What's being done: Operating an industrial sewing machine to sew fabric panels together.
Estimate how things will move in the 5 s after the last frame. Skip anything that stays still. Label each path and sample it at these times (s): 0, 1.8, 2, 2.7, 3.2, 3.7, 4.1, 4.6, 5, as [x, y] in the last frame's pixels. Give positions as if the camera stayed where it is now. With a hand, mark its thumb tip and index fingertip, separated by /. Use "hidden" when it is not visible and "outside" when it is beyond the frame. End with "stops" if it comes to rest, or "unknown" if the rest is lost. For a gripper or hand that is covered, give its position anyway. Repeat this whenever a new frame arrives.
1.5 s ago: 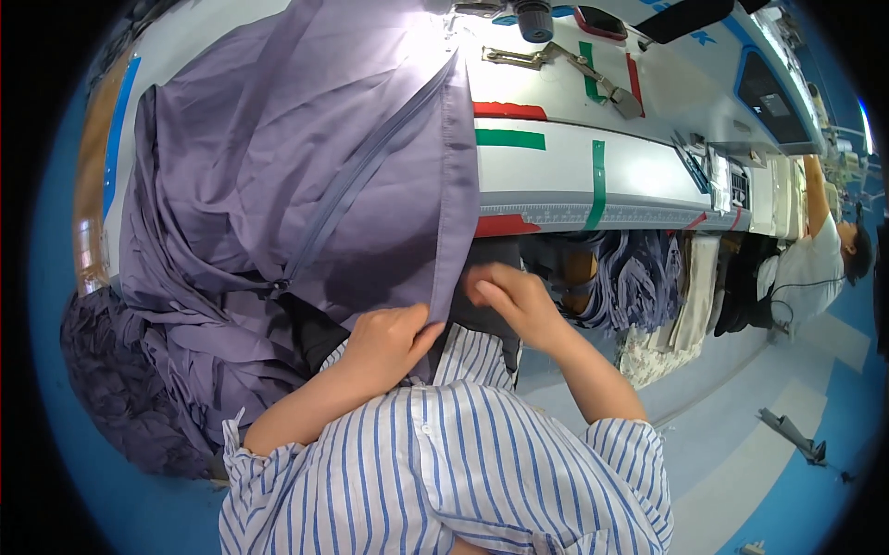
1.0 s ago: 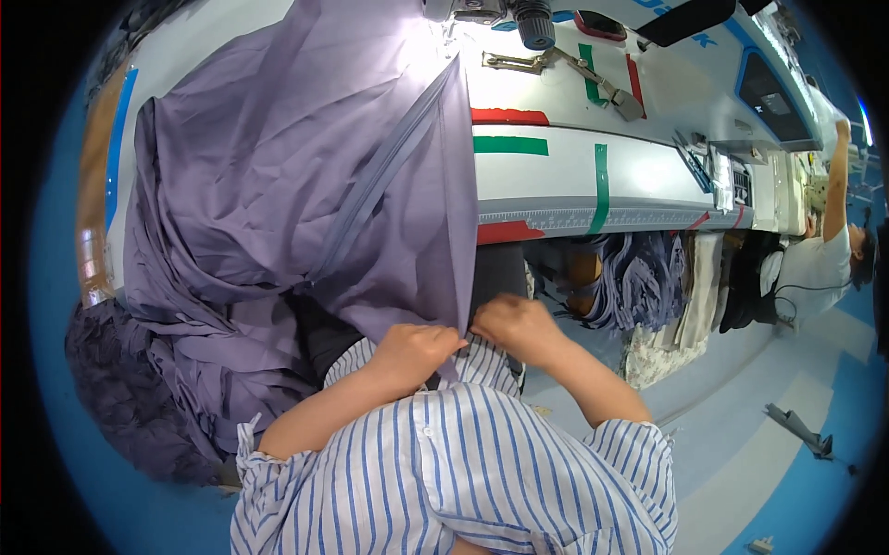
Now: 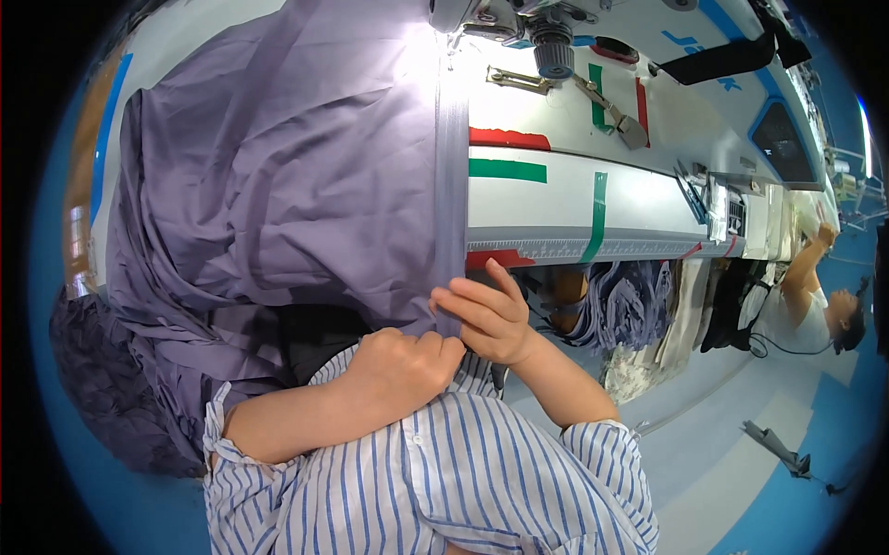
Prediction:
purple zippered garment: [299, 180] [294, 113] [293, 124] [303, 163] [290, 151] [340, 135] [343, 124] [319, 116] [299, 127]
left hand: [433, 358]/[424, 365] [411, 125]/[427, 96] [429, 174]/[416, 153] [426, 324]/[415, 319] [401, 78]/[402, 62] [430, 2]/outside outside outside [390, 234]/[413, 173]
right hand: [454, 319]/[455, 318] [459, 239]/[456, 233] [455, 238]/[453, 229] [446, 305]/[438, 296] [451, 302]/[441, 293] [454, 283]/[465, 286] [464, 260]/[461, 252] [448, 232]/[442, 222] [457, 248]/[444, 230]

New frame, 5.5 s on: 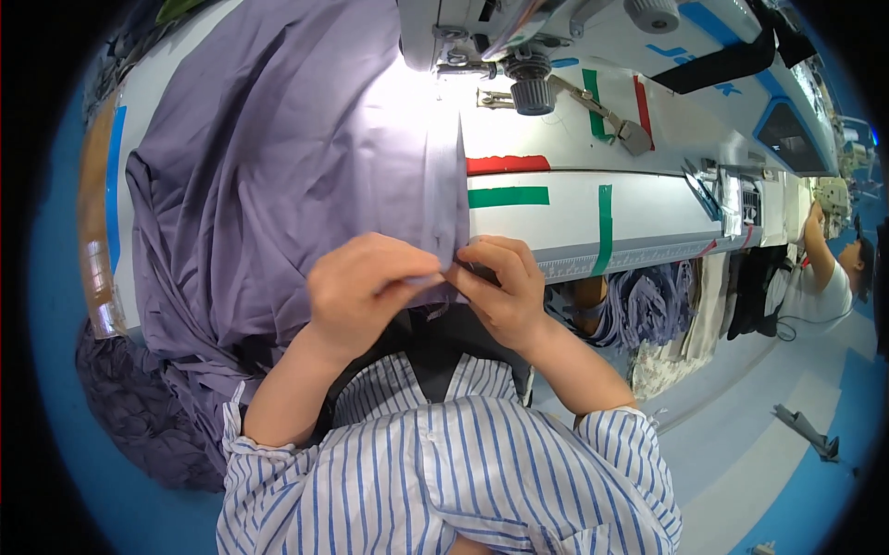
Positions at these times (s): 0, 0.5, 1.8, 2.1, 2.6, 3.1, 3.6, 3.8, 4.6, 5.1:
purple zippered garment: [299, 166] [298, 162] [302, 174] [325, 128] [304, 182] [306, 183] [292, 185] [288, 182] [343, 170] [346, 158]
left hand: [424, 274]/[423, 259] [432, 275]/[419, 260] [445, 283]/[447, 268] [354, 173]/[343, 154] [447, 283]/[453, 272] [441, 294]/[458, 281] [447, 294]/[456, 284] [446, 261]/[453, 248] [416, 13]/[407, 14] [414, 20]/[415, 5]
right hand: [457, 277]/[452, 267] [435, 237]/[434, 193] [461, 300]/[463, 283] [474, 299]/[470, 285] [469, 301]/[467, 291] [474, 305]/[474, 293] [473, 288]/[454, 262] [475, 288]/[462, 271] [482, 278]/[465, 257] [481, 262]/[462, 243]

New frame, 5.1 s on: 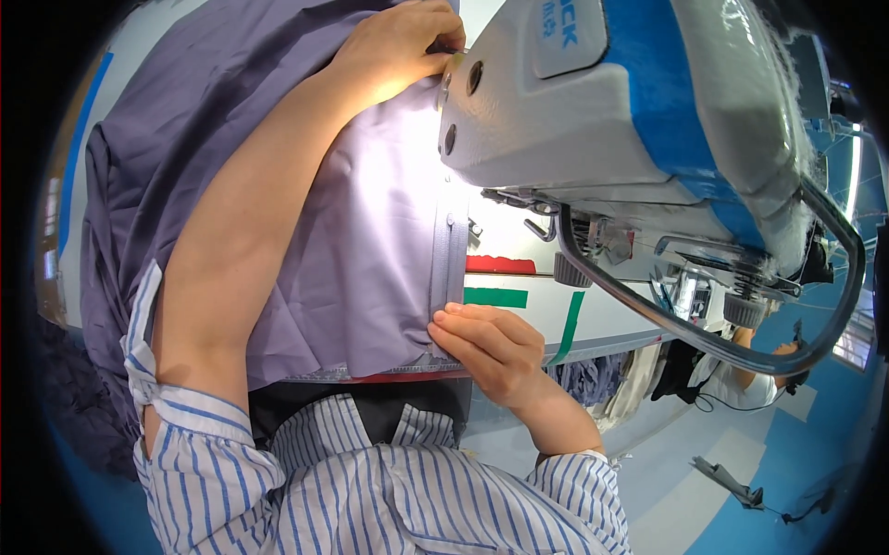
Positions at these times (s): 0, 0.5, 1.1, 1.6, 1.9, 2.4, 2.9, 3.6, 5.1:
purple zippered garment: [331, 208] [325, 186] [324, 169] [322, 153] [298, 147] [237, 148] [245, 147] [253, 156] [242, 131]
left hand: [443, 59]/[450, 40] [447, 41]/[441, 28] [469, 19]/[442, 7] [472, 1]/outside outside [393, 270]/[418, 224] [385, 285]/[419, 254] [387, 280]/[418, 247] [375, 217]/[398, 173]
right hand: [451, 347]/[437, 328] [449, 326]/[434, 301] [448, 298]/[428, 272] [457, 277]/[433, 250] [451, 268]/[425, 243] [458, 256]/[447, 233] [462, 256]/[456, 245] [452, 277]/[440, 256] [457, 234]/[452, 218]

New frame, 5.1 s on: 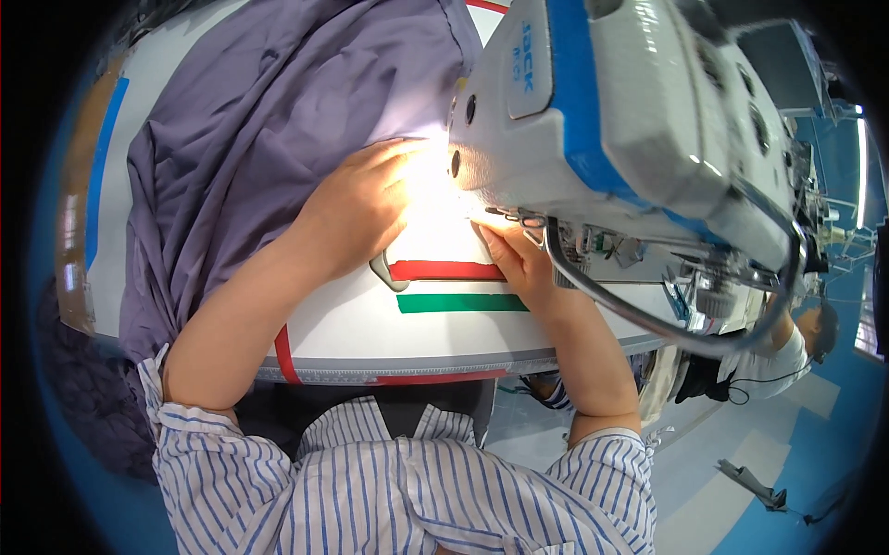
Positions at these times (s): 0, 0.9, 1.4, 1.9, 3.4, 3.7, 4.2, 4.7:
purple zippered garment: [285, 139] [230, 403] outside hidden hidden hidden hidden hidden
left hand: [408, 216]/[428, 176] outside unknown
right hand: [482, 230]/[477, 216] outside/[300, 511] unknown

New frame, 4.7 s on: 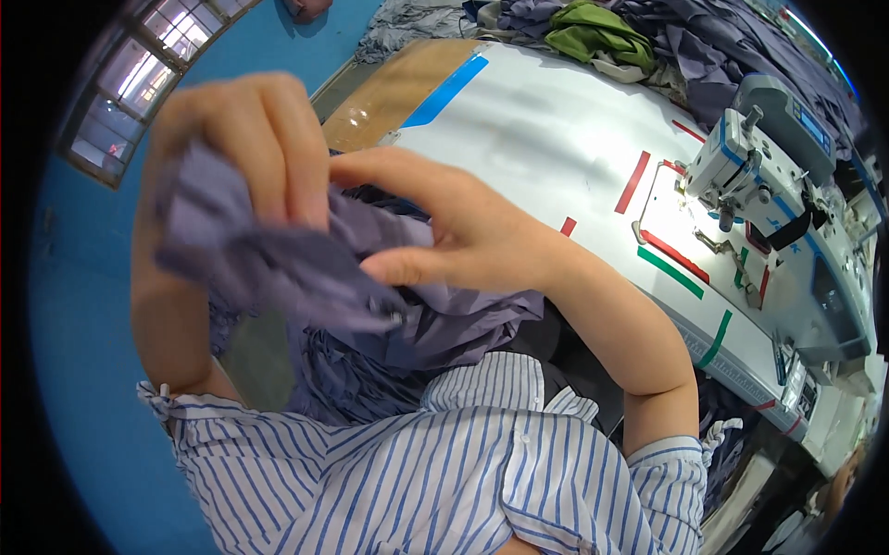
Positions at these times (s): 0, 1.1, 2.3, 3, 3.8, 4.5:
purple zippered garment: [340, 264] [336, 370] [422, 294] [465, 271] [554, 330] [587, 296]
left hand: [213, 218]/[271, 210] [216, 381]/[202, 410] [269, 215]/[297, 206] [197, 85]/[207, 80] [261, 89]/[271, 84] [455, 74]/[454, 78]
right hand: [362, 257]/[335, 163] [357, 355]/[340, 326] [395, 267]/[383, 207] [637, 385]/[641, 386] [732, 489]/[753, 483] [701, 513]/[706, 515]

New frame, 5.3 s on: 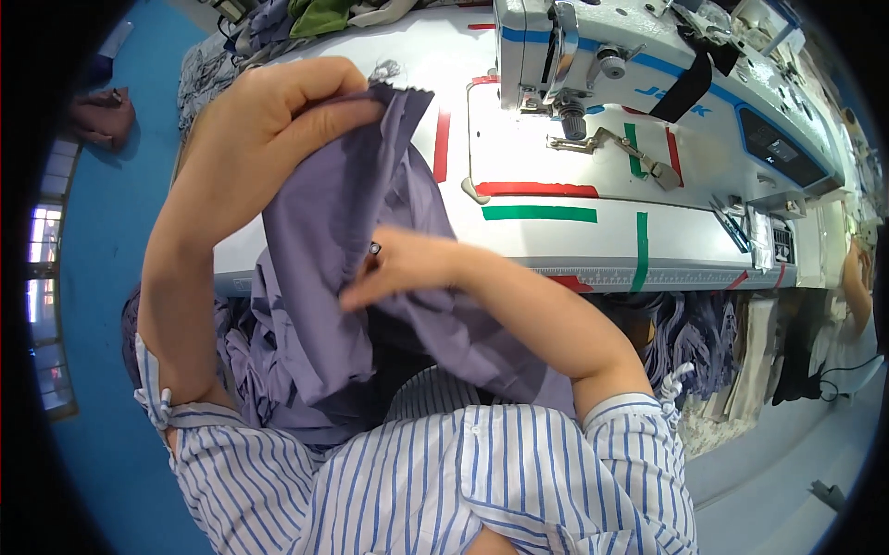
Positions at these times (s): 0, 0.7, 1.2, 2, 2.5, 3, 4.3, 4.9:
purple zippered garment: [347, 264] [423, 263] [426, 269] [457, 280] [487, 308] [468, 256] [446, 264] [434, 259]
left hand: [352, 113]/[339, 113] [471, 150]/[457, 144] [477, 204]/[496, 173] [512, 218]/[531, 185] [597, 243]/[608, 225] [593, 329]/[596, 306] [543, 369]/[562, 334] [549, 293]/[553, 286]
right hand: [356, 319]/[335, 277] [507, 358]/[511, 347] [519, 219]/[512, 198] [582, 198]/[578, 187] [667, 309]/[670, 297] [645, 309]/[659, 263] [625, 281]/[621, 273] [582, 305]/[581, 305]

